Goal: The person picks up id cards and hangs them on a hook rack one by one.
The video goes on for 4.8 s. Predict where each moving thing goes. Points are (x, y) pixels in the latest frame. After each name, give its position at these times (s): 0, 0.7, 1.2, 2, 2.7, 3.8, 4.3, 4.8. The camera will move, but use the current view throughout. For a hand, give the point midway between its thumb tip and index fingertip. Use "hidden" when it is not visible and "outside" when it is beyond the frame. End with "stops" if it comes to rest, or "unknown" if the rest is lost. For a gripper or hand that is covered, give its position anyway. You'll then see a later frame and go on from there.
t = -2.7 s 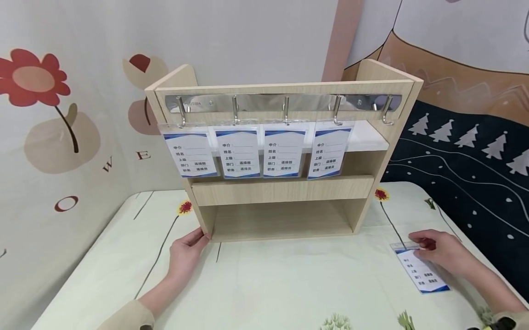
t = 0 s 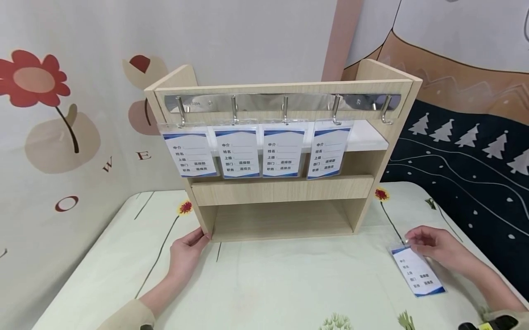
blue and white ID card in clear sleeve: (417, 270) (409, 249) (402, 239) (393, 222) (398, 182) (388, 155) (389, 161) (393, 163)
right hand: (403, 243) (405, 222) (402, 214) (396, 196) (407, 159) (402, 125) stops

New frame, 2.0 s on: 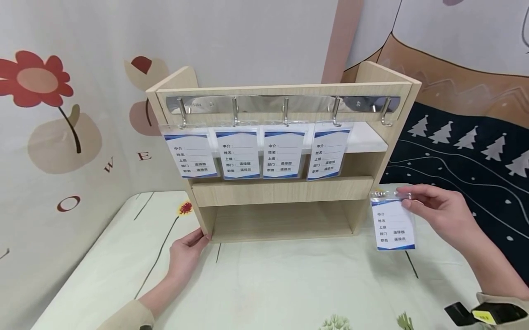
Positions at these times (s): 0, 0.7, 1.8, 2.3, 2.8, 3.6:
blue and white ID card in clear sleeve: (393, 223) (397, 184) (387, 157) (389, 162) (392, 164) (376, 155)
right hand: (396, 197) (407, 161) (401, 127) (398, 127) (398, 127) (389, 127)

